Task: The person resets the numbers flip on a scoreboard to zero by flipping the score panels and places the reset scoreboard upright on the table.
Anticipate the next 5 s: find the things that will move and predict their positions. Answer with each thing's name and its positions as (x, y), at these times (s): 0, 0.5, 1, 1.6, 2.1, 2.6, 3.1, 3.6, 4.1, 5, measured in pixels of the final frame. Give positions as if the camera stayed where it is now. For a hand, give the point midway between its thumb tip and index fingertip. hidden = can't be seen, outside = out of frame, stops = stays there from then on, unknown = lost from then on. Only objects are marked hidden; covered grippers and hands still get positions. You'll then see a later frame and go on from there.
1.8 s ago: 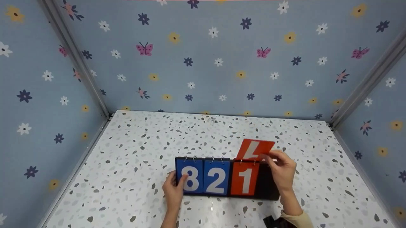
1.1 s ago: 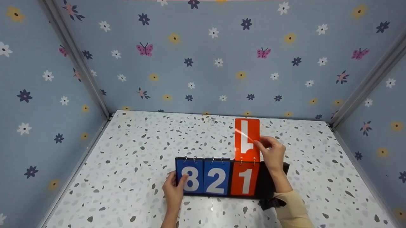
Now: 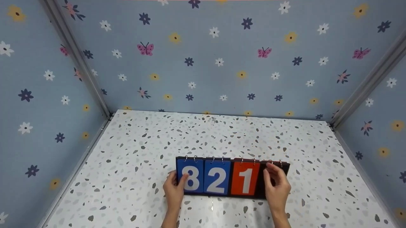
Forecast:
red number card 1/0: (245, 179) (244, 178) (243, 180) (248, 187) (254, 180) (251, 158) (249, 139) (248, 144) hidden hidden
left hand: (181, 169) (181, 169) (181, 169) (181, 169) (181, 169) (181, 169) (181, 169) (181, 169) (177, 168) (204, 173)
right hand: (261, 164) (252, 175) (248, 178) (256, 180) (260, 174) unknown

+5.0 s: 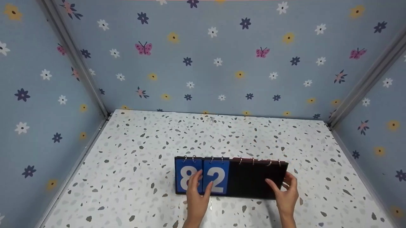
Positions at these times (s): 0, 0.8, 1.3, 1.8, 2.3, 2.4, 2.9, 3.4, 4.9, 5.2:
blue number card 2: (216, 177) (219, 179) (218, 183) (217, 184) (221, 175) (221, 171) (220, 141) (218, 137) hidden hidden
left hand: (203, 173) (206, 175) (204, 174) (204, 172) (203, 168) (203, 166) (206, 141) (206, 133) (203, 171) (205, 173)

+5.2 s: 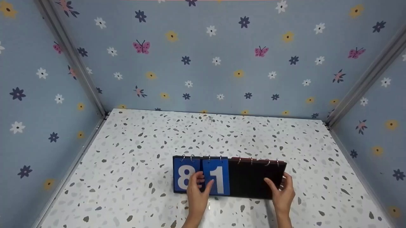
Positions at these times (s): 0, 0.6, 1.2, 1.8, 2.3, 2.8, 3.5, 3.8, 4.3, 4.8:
blue number card 1/0: (216, 177) (218, 183) (220, 176) (220, 150) (217, 136) (215, 147) hidden hidden hidden hidden
left hand: (204, 173) (203, 176) (199, 168) (202, 146) (202, 131) (202, 133) (182, 158) (177, 166) (176, 170) (174, 170)

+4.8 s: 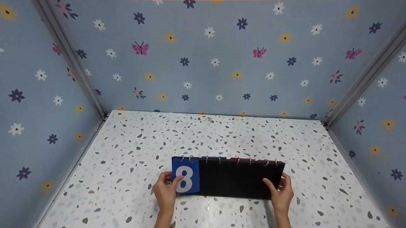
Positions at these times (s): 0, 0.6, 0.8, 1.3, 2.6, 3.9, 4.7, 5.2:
blue number card 8: (185, 177) (184, 184) (184, 182) (181, 169) (188, 143) hidden hidden hidden
left hand: (173, 171) (174, 175) (169, 172) (168, 162) (175, 136) (172, 171) (173, 174) (170, 176)

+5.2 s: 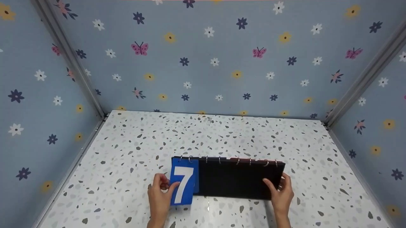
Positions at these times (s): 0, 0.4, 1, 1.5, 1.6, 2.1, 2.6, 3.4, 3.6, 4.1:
blue number card 7: (183, 181) (184, 184) (181, 171) (184, 145) (185, 141) (189, 135) (188, 150) hidden hidden hidden
left hand: (169, 176) (168, 175) (167, 165) (171, 143) (173, 139) (176, 131) (172, 137) (169, 165) (172, 168) (174, 173)

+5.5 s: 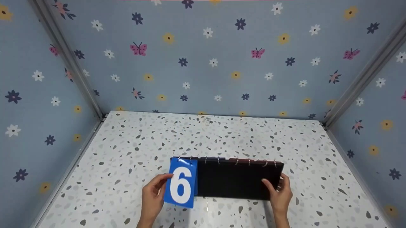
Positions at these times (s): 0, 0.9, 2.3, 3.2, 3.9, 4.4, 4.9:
blue number card 6: (181, 182) (184, 147) hidden hidden hidden hidden hidden
left hand: (166, 174) (172, 142) (166, 151) (173, 172) (171, 174) (170, 176) (167, 172)

